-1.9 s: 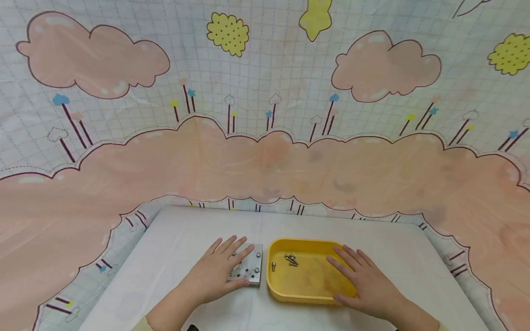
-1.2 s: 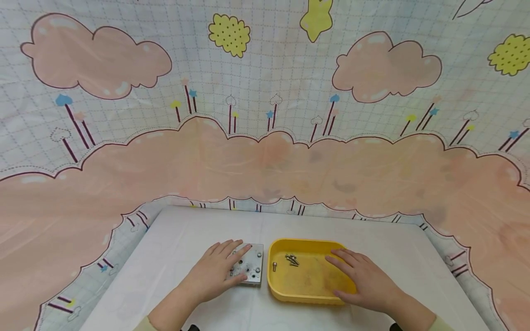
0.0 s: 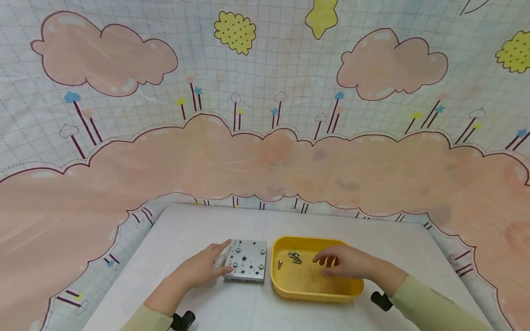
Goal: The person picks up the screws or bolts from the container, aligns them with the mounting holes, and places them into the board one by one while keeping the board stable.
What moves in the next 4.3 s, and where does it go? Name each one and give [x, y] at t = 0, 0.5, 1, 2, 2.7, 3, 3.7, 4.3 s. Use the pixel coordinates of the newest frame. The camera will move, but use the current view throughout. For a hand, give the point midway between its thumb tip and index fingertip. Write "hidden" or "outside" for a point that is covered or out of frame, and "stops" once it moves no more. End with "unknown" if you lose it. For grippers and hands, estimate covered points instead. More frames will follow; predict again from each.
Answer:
small silver screw: [280, 265] [280, 265] [280, 265] [280, 265] [283, 262] [284, 261] [282, 247] [261, 245]
right hand: [311, 268] [297, 262] [284, 260] [275, 264] [278, 263] [280, 261] [276, 247] [257, 245]

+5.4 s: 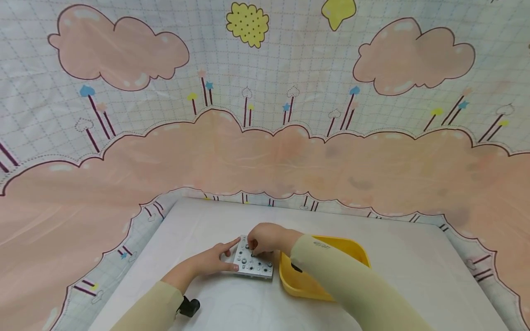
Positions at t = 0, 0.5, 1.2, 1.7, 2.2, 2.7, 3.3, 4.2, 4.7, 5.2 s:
small silver screw: hidden hidden hidden hidden hidden hidden hidden [301, 253] [299, 248] [288, 236]
right hand: [248, 254] [246, 256] [261, 241] [288, 247] [299, 258] [298, 262] [296, 264] [299, 257] [293, 247] [283, 236]

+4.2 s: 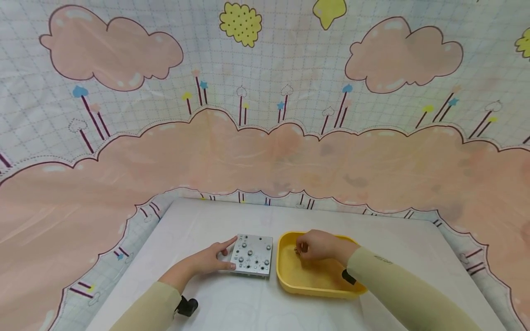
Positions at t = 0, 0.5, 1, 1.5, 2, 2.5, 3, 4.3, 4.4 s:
small silver screw: [297, 251] [295, 245] [284, 234] [265, 233] [251, 231] [248, 232] stops
right hand: [295, 255] [290, 245] [279, 234] [261, 229] [246, 227] [244, 228] [241, 232] stops

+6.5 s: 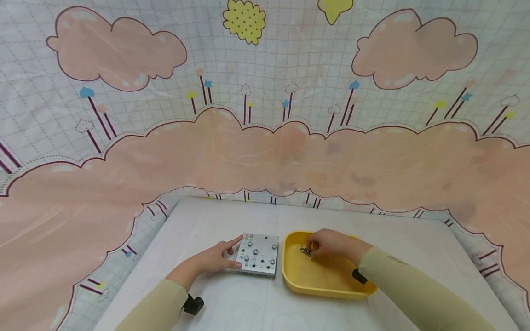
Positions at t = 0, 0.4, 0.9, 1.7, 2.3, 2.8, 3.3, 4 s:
small silver screw: hidden hidden hidden [313, 253] [314, 253] [307, 246] [292, 235] [271, 231]
right hand: [304, 254] [303, 255] [308, 258] [308, 259] [310, 257] [303, 246] [288, 234] [266, 228]

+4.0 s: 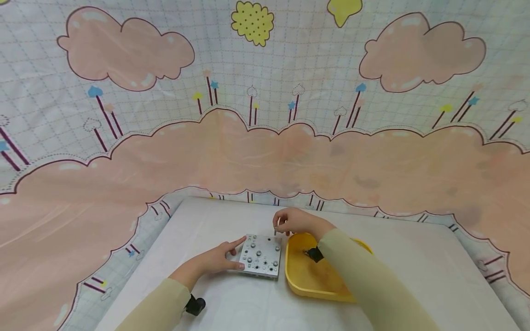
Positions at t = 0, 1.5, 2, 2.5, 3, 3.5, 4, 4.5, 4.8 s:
right hand: [270, 230] [264, 238] [267, 234] [281, 235] [301, 244] [308, 253] [306, 254] [310, 260] [309, 262]

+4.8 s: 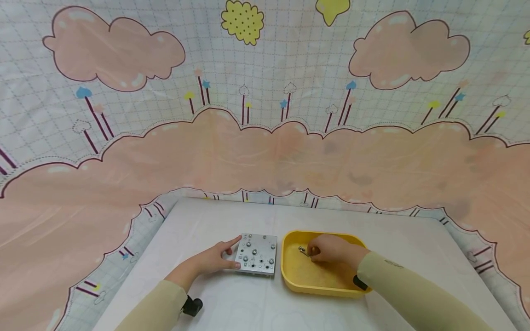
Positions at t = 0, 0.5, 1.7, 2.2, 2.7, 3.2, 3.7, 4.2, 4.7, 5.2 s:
small silver screw: [310, 253] [310, 254] [304, 243] [284, 238] [263, 235] [248, 233] stops
right hand: [304, 259] [306, 258] [299, 243] [279, 239] [257, 235] [244, 233] [241, 234] [240, 236] [238, 238] [239, 233]

